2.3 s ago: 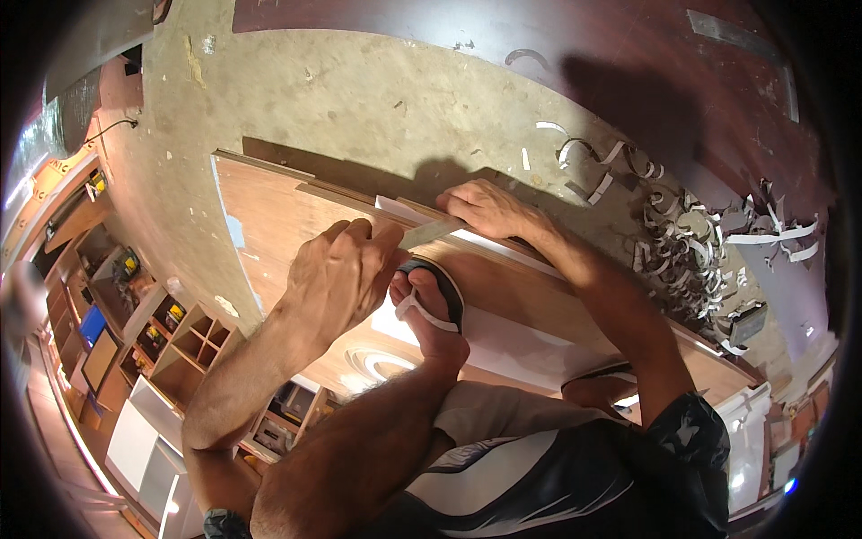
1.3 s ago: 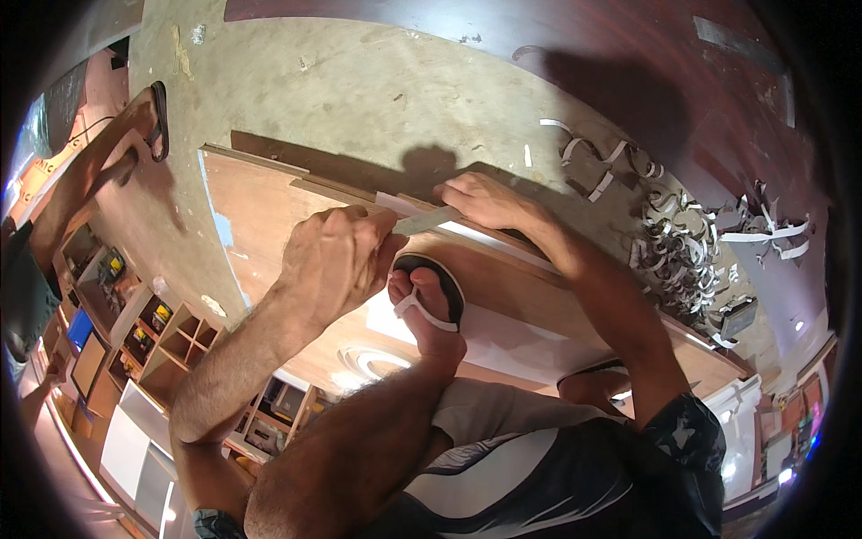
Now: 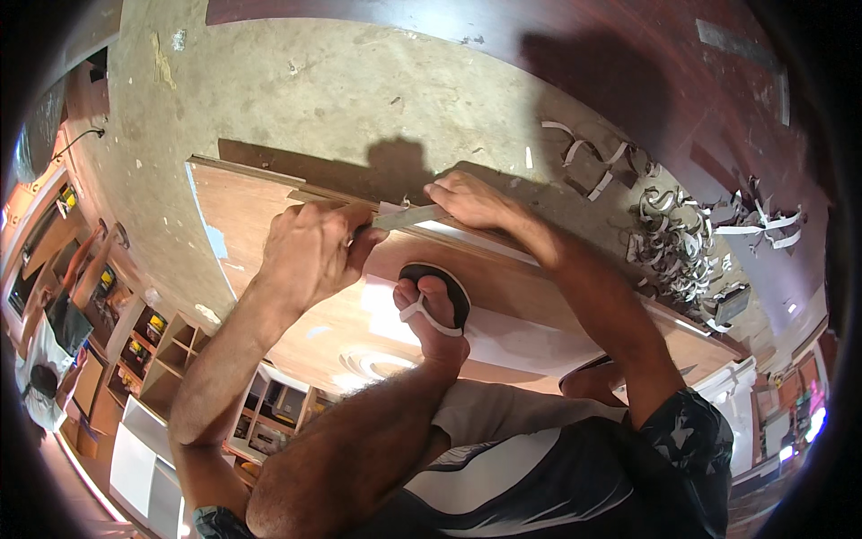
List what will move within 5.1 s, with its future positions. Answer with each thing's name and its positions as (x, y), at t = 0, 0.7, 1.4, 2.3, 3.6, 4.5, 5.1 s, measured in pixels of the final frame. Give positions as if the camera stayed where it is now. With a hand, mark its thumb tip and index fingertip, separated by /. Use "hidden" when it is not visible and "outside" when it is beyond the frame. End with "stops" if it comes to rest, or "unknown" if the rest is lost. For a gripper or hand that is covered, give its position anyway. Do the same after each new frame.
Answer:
flat steel blade: (407, 217) (341, 139) (321, 56) (312, 89) stops
dark sanding block: (731, 305) (731, 305) (731, 305) (731, 305) (731, 305) (737, 299) (762, 316)
bunch of long white edging scraps: (761, 228) (761, 228) (761, 228) (782, 236) (809, 263) stops
left hand: (371, 231)/(362, 219) (280, 167)/(268, 162) (302, 96)/(296, 65) (466, 247)/(470, 221) (632, 315)/(618, 329) (628, 307)/(615, 324) (357, 188)/(334, 176)
right hand: (426, 187)/(442, 204) (393, 156)/(397, 167) (301, 127)/(314, 113) (751, 253)/(749, 252) (678, 310)/(680, 298) (723, 284)/(729, 293) (760, 334)/(756, 302)

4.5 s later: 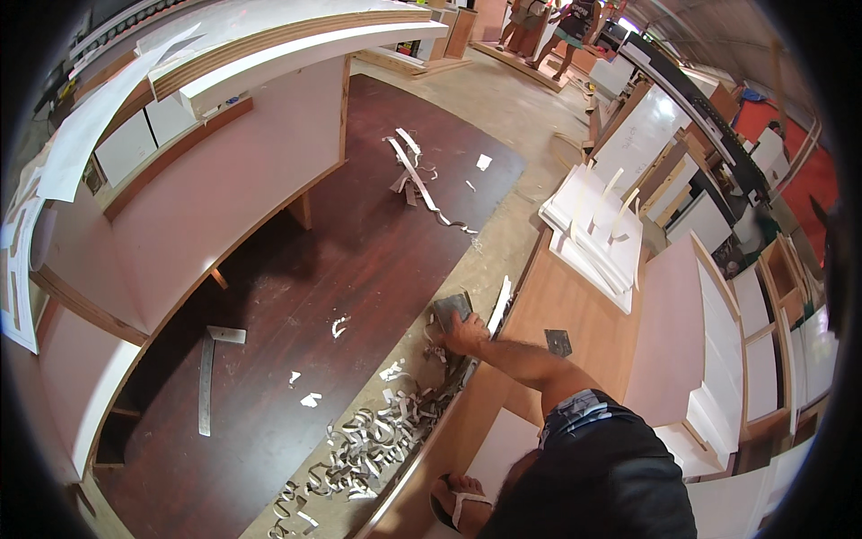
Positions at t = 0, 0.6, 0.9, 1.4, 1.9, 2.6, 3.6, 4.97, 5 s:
dark sanding block: (451, 313) (413, 325) (301, 458) outside outside outside outside outside outside
left hand: (432, 483)/(453, 490) outside outside outside outside stops
right hand: (438, 338)/(455, 316) (432, 320)/(409, 330) (301, 418)/(311, 447) outside outside outside outside outside outside

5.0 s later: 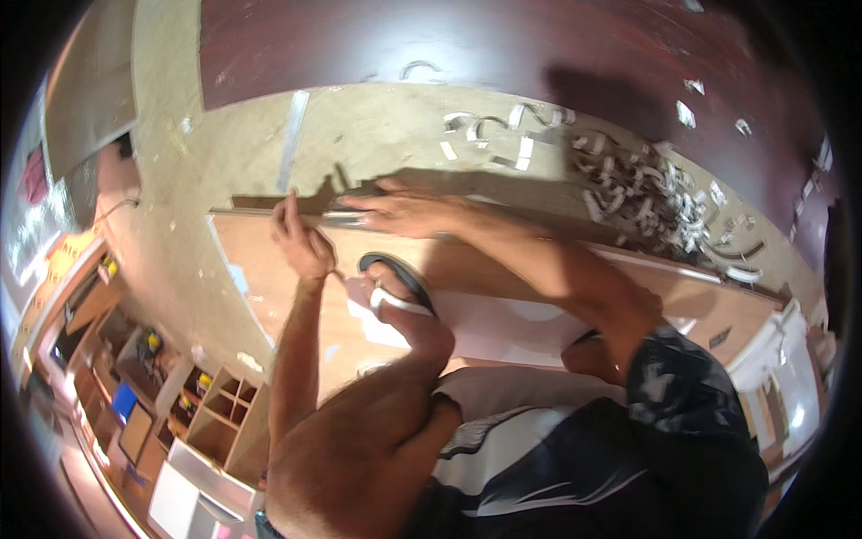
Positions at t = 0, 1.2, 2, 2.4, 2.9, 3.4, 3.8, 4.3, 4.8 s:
dark sanding block: (366, 201) (694, 262) (763, 259) (716, 270) (671, 259) (523, 227) (366, 208) (334, 209) (647, 246)
left hand: (312, 227)/(293, 193) (286, 217)/(273, 202) (342, 206)/(335, 181) (453, 242)/(441, 220) (321, 237)/(284, 208) (337, 234)/(290, 204) (341, 234)/(290, 205) (339, 233)/(289, 205) (305, 233)/(272, 205)
right hand: (373, 225)/(354, 204) (690, 275)/(677, 254) (758, 260)/(754, 239) (704, 288)/(702, 254) (670, 277)/(659, 244) (538, 247)/(517, 211) (404, 223)/(382, 195) (364, 226)/(346, 197) (641, 275)/(625, 241)

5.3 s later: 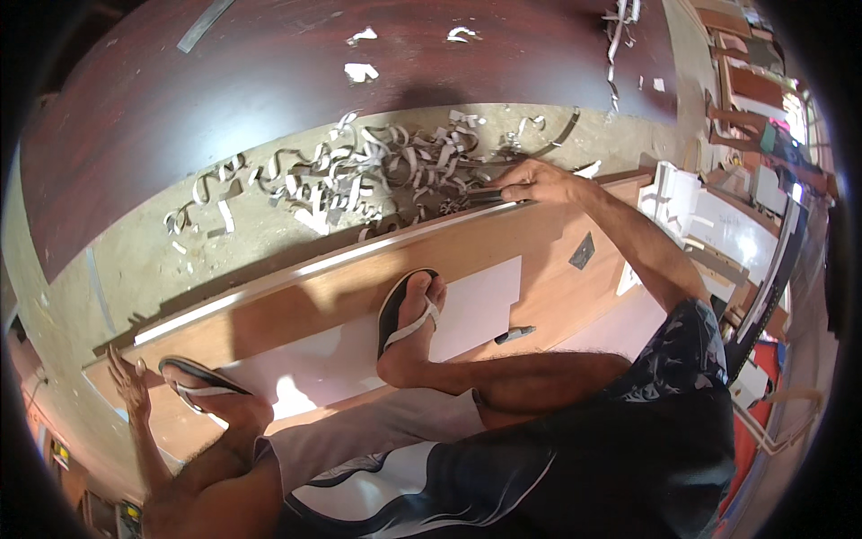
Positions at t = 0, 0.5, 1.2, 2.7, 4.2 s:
long wooden plank with white edging: (334, 290) (334, 290) (334, 290) (297, 212) (239, 105)
dark sanding block: (488, 189) (386, 226) (363, 234) (526, 120) (526, 120)
left hand: (140, 359)/(112, 344) (154, 351)/(118, 343) (140, 356)/(111, 343) (156, 351)/(134, 323) (206, 321)/(196, 297)
right hand: (508, 199)/(494, 184) (396, 242)/(373, 225) (379, 255)/(351, 236) (482, 210)/(470, 153) (497, 211)/(483, 198)

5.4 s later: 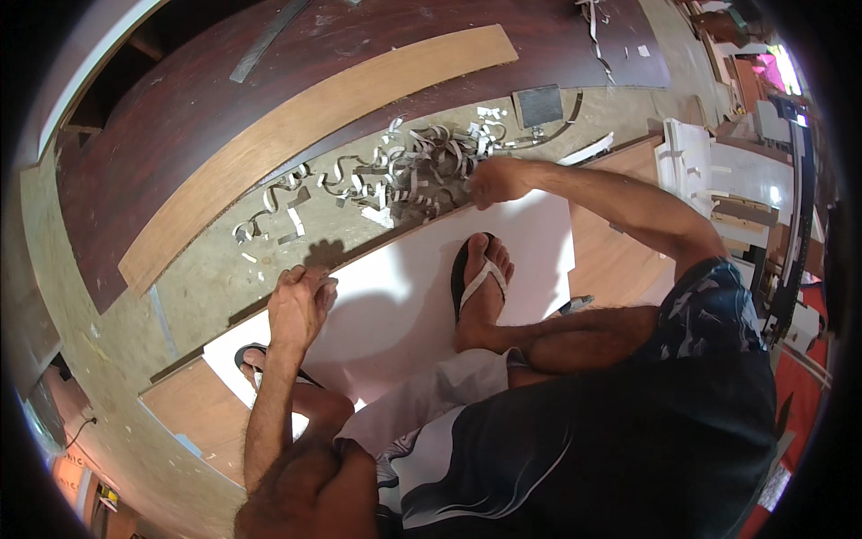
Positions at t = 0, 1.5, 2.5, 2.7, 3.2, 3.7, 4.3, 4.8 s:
white laminate sheet with brown back: (397, 290) (397, 290) (397, 290) (397, 290) (383, 310) (480, 391) (459, 321) (430, 291)
left hand: (329, 287)/(321, 271) (295, 288)/(290, 270) (185, 420)/(174, 376) outside outside outside/(445, 516) (323, 446)/(325, 431) (420, 307)/(405, 268)
right hand: (481, 209)/(478, 203) (525, 185)/(510, 186) (475, 219)/(463, 204) (482, 217)/(469, 199) (483, 230)/(471, 203) (533, 314)/(516, 292) (569, 337)/(547, 339) (530, 132)/(554, 99)

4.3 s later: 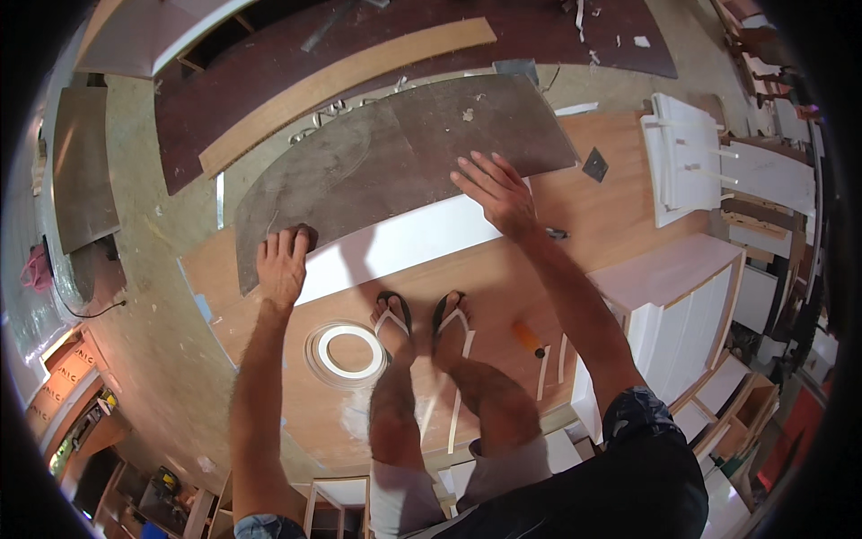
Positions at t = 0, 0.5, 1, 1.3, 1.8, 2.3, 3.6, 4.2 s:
dark sanding block: (516, 69) (516, 69) (517, 73) (517, 75) (522, 86) (583, 126) (537, 148) (564, 127)
white laminate sheet with brown back: (397, 155) (415, 184) (416, 179) (419, 176) (428, 169) (408, 154) hidden (461, 158)
left hand: (301, 248)/(306, 232) (403, 196)/(395, 164) (423, 185)/(413, 152) (422, 184)/(410, 151) (419, 179)/(404, 147) (395, 145)/(372, 119) unknown
right hand: (485, 190)/(459, 179) (503, 90)/(517, 64) (492, 83)/(515, 52) (512, 96)/(516, 57) (532, 84)/(534, 72) (580, 119)/(590, 118) (535, 163)/(546, 137) (554, 140)/(571, 123)

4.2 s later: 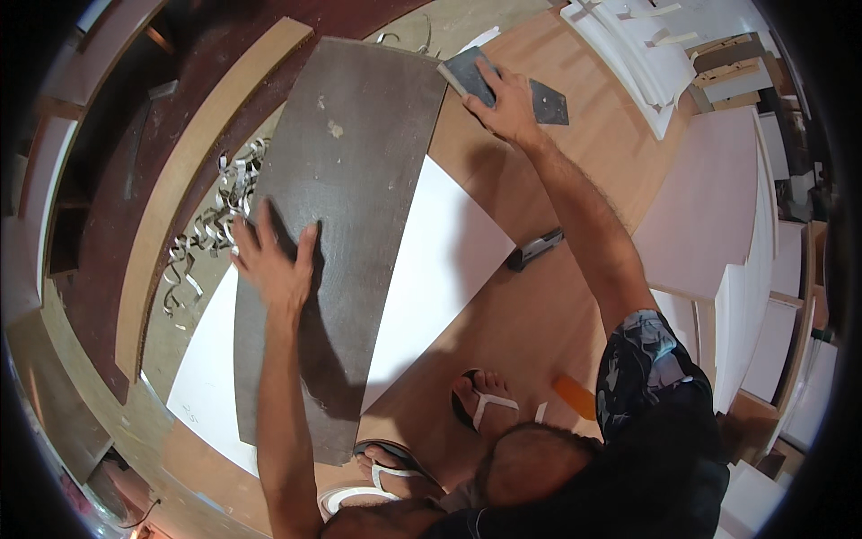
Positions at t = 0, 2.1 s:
dark sanding block: (470, 77) (512, 102)
white laminate sheet with brown back: (337, 222) (313, 200)
left hand: (310, 233)/(255, 209) (211, 20)/(219, 31)
right hand: (467, 103)/(476, 64) (478, 154)/(540, 54)

